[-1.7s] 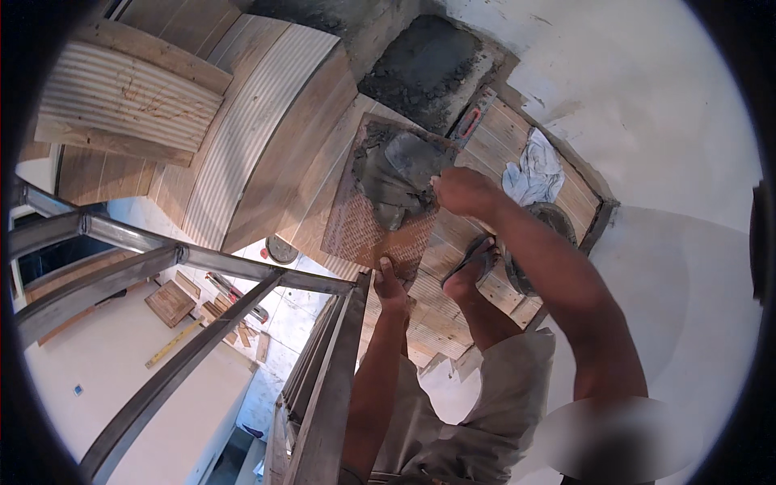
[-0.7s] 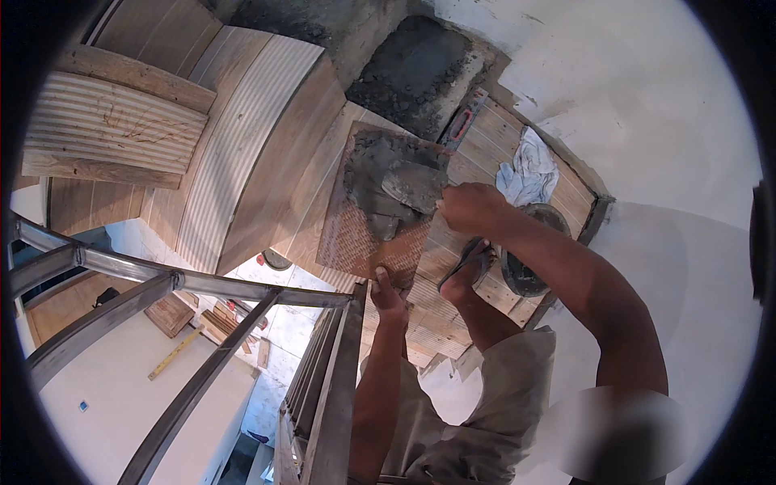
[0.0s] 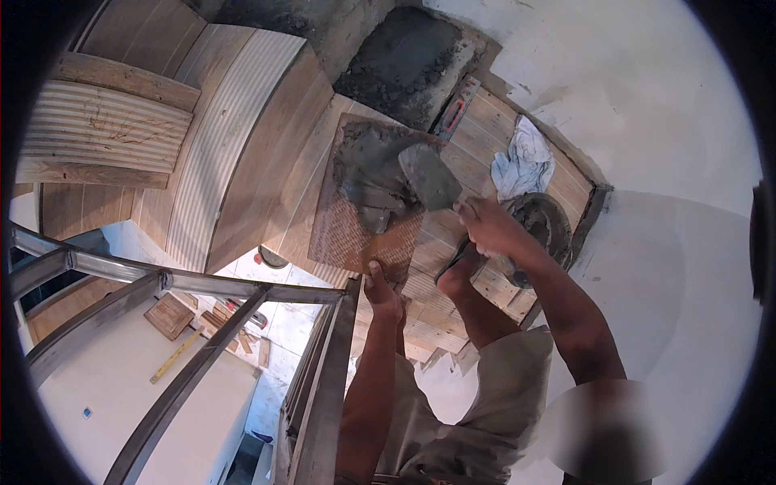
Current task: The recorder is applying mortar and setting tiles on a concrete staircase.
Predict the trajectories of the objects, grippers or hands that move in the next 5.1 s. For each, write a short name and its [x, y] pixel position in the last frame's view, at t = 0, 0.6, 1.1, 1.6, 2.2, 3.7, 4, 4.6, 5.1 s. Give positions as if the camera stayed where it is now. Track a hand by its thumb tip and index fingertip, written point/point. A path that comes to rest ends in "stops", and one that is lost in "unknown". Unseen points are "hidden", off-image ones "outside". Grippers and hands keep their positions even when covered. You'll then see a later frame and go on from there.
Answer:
metal trowel with wooden handle: [433, 179] [415, 243] [397, 236] [414, 240] [537, 239] [530, 257] [546, 244] [390, 246] [459, 257]
left hand: [372, 263]/[373, 257] [371, 263]/[376, 257] [370, 262]/[376, 255] [363, 263]/[372, 260] [393, 279]/[406, 278] [502, 261]/[491, 254] [463, 284]/[459, 275] [373, 272]/[386, 267] [371, 273]/[382, 269]
right hand: [459, 214]/[464, 222] [442, 263]/[452, 263] [418, 264]/[429, 262] [449, 260]/[454, 246] [541, 289]/[550, 284] [524, 285]/[523, 280] [546, 295]/[543, 282] [416, 265]/[418, 244] [471, 295]/[476, 277]

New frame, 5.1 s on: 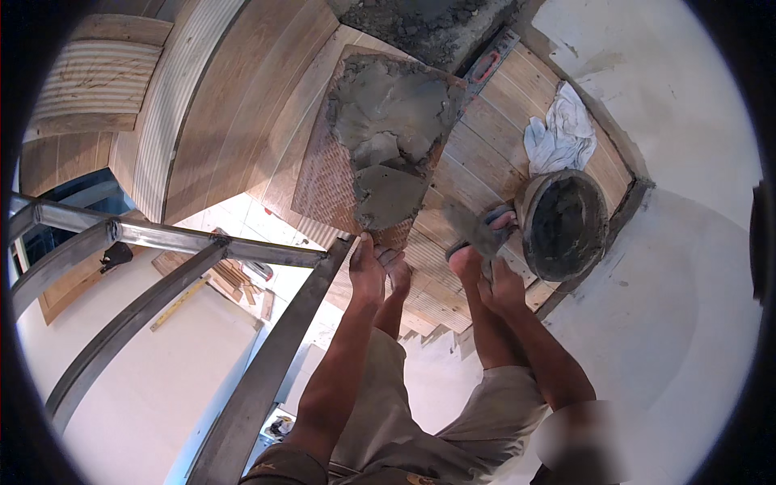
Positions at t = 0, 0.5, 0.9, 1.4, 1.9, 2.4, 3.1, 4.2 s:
metal trowel with wooden handle: [473, 229] [394, 177] [407, 146] [430, 151] [438, 151] [473, 146] [465, 209] [400, 236]
left hand: [364, 235]/[380, 231] [370, 233]/[379, 225] [369, 236]/[376, 227] [368, 236]/[375, 227] [366, 237]/[372, 229] [363, 237]/[371, 228] [370, 237]/[377, 228] [346, 238]/[376, 223]
right hand: [481, 275]/[490, 255] [440, 231]/[451, 214] [445, 191]/[462, 178] [465, 199]/[471, 203] [460, 200]/[467, 198] [462, 209]/[472, 189] [461, 254]/[468, 240] [432, 275]/[447, 270]

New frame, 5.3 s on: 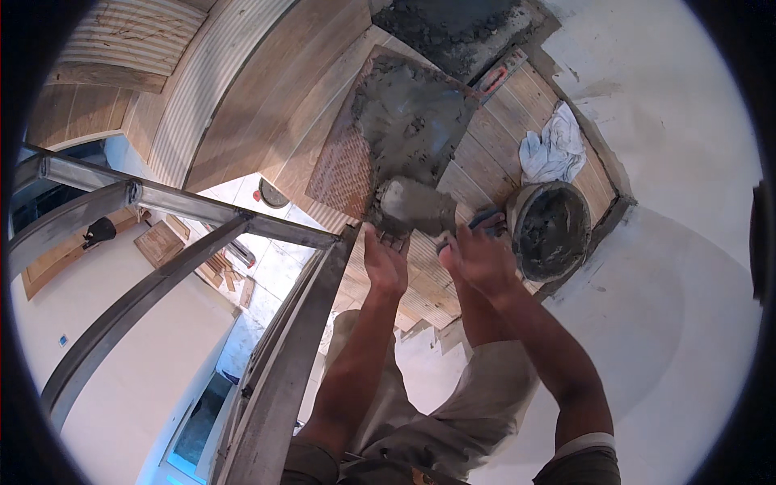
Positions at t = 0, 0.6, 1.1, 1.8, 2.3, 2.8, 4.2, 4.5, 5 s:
metal trowel with wooden handle: [421, 207] [418, 234] [422, 243] [563, 235] [552, 216] [551, 226] [510, 199] [435, 183] [420, 204]
left hand: [365, 229]/[384, 215] [360, 233]/[392, 224] [353, 230]/[378, 225] [364, 233]/[377, 226] [512, 253]/[504, 227] [520, 258]/[510, 225] [382, 163]/[368, 156] [372, 234]/[368, 234] [370, 226]/[386, 214]
right hand: [452, 245]/[466, 238] [448, 263]/[457, 257] [451, 268]/[456, 261] [565, 270]/[571, 263] [562, 224]/[564, 225] [550, 248]/[550, 248] [498, 260]/[506, 249] [443, 237]/[453, 217] [445, 226]/[454, 208]

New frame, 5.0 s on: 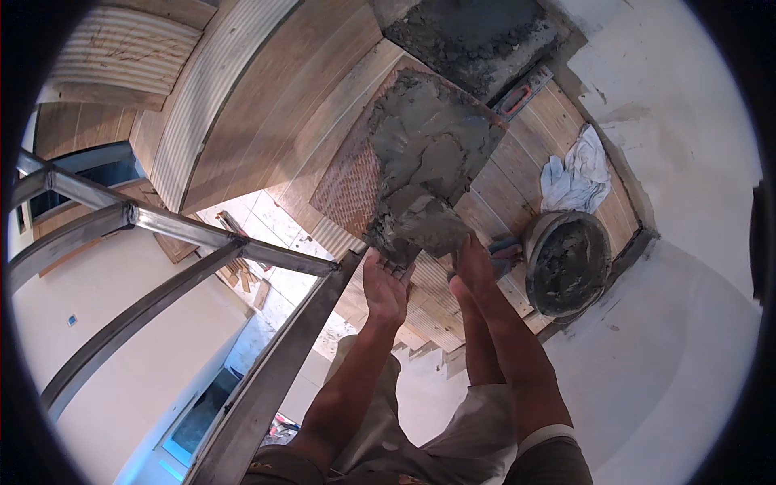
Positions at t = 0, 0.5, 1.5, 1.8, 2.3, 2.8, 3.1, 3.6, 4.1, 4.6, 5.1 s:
square tile with mortar-coated back: [409, 161] [409, 163] [415, 160] [411, 163] [410, 167] [417, 163] [413, 164] [409, 162] [431, 163] stops
metal trowel with wooden handle: [433, 228] [484, 235] [398, 201] [410, 216] [392, 210] [410, 217] [397, 218] [429, 225] [515, 206] [507, 189] [533, 164]
left hand: [373, 253]/[392, 240] [371, 250]/[390, 235] [376, 245]/[395, 236] [376, 245]/[394, 236] [377, 246]/[395, 237] [378, 243]/[393, 235] [377, 245]/[395, 234] [383, 252]/[396, 245] [423, 258]/[430, 247] [357, 229]/[385, 218] [391, 259]/[410, 239]
right hand: [456, 253]/[468, 235] [509, 296]/[518, 270] [429, 217]/[461, 232] [453, 246]/[474, 239] [431, 221]/[453, 209] [440, 231]/[465, 231] [437, 245]/[455, 248] [435, 286]/[439, 290] [517, 244]/[501, 258] [531, 216]/[506, 228] [560, 205]/[536, 216]

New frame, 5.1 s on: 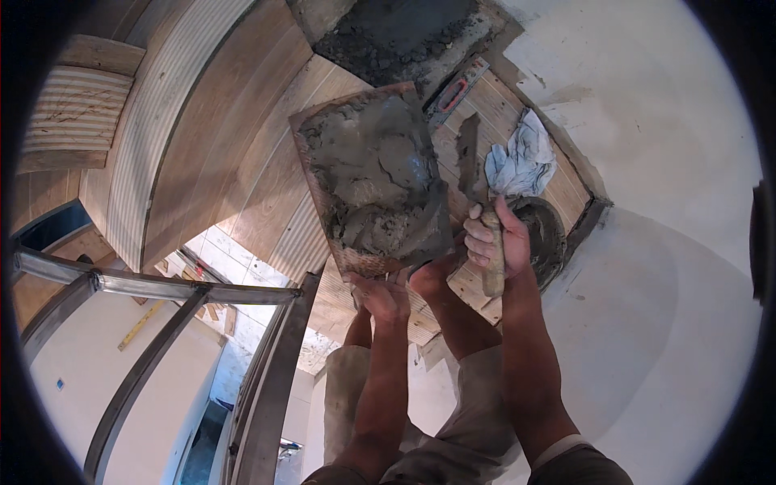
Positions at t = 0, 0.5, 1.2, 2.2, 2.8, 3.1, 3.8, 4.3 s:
square tile with mortar-coated back: [373, 177] [369, 168] [370, 169] [365, 165] [365, 164] [370, 165] [373, 160] [366, 164]
metal trowel with wooden handle: [472, 164] [435, 228] [453, 277] [452, 298] [391, 251] [386, 230] [406, 241] [425, 263]
left hand: [347, 275]/[362, 250] [348, 268]/[375, 242] [346, 259]/[366, 236] [340, 246]/[362, 234] [336, 242]/[358, 231] [338, 240]/[360, 228] [344, 240]/[363, 231] [333, 243]/[352, 231]
right hand: [504, 198]/[481, 213] [445, 272]/[442, 274] [463, 317]/[471, 310] [431, 343]/[438, 331] [421, 295]/[429, 295] [412, 274]/[432, 271] [420, 291]/[430, 279] [455, 316]/[470, 307]

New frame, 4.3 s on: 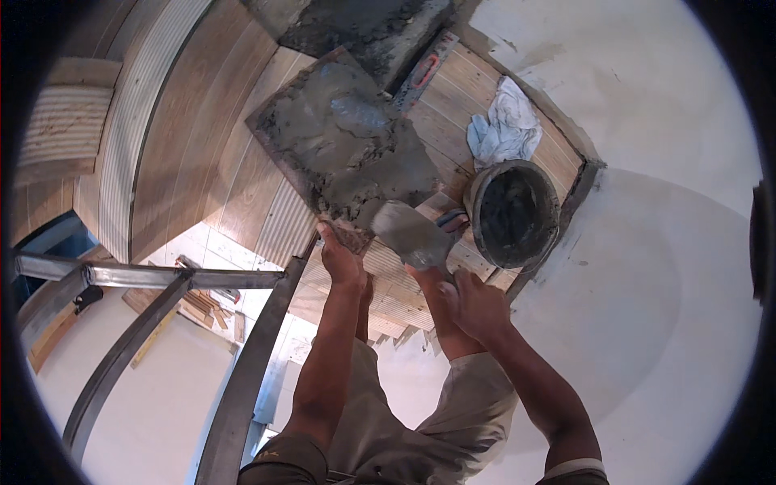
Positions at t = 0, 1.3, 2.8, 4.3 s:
metal trowel with wooden handle: [413, 236] [425, 202] [283, 151] [382, 232]
right hand: [450, 288]/[465, 278] [436, 245]/[441, 236] [323, 187]/[329, 178] [400, 286]/[408, 267]

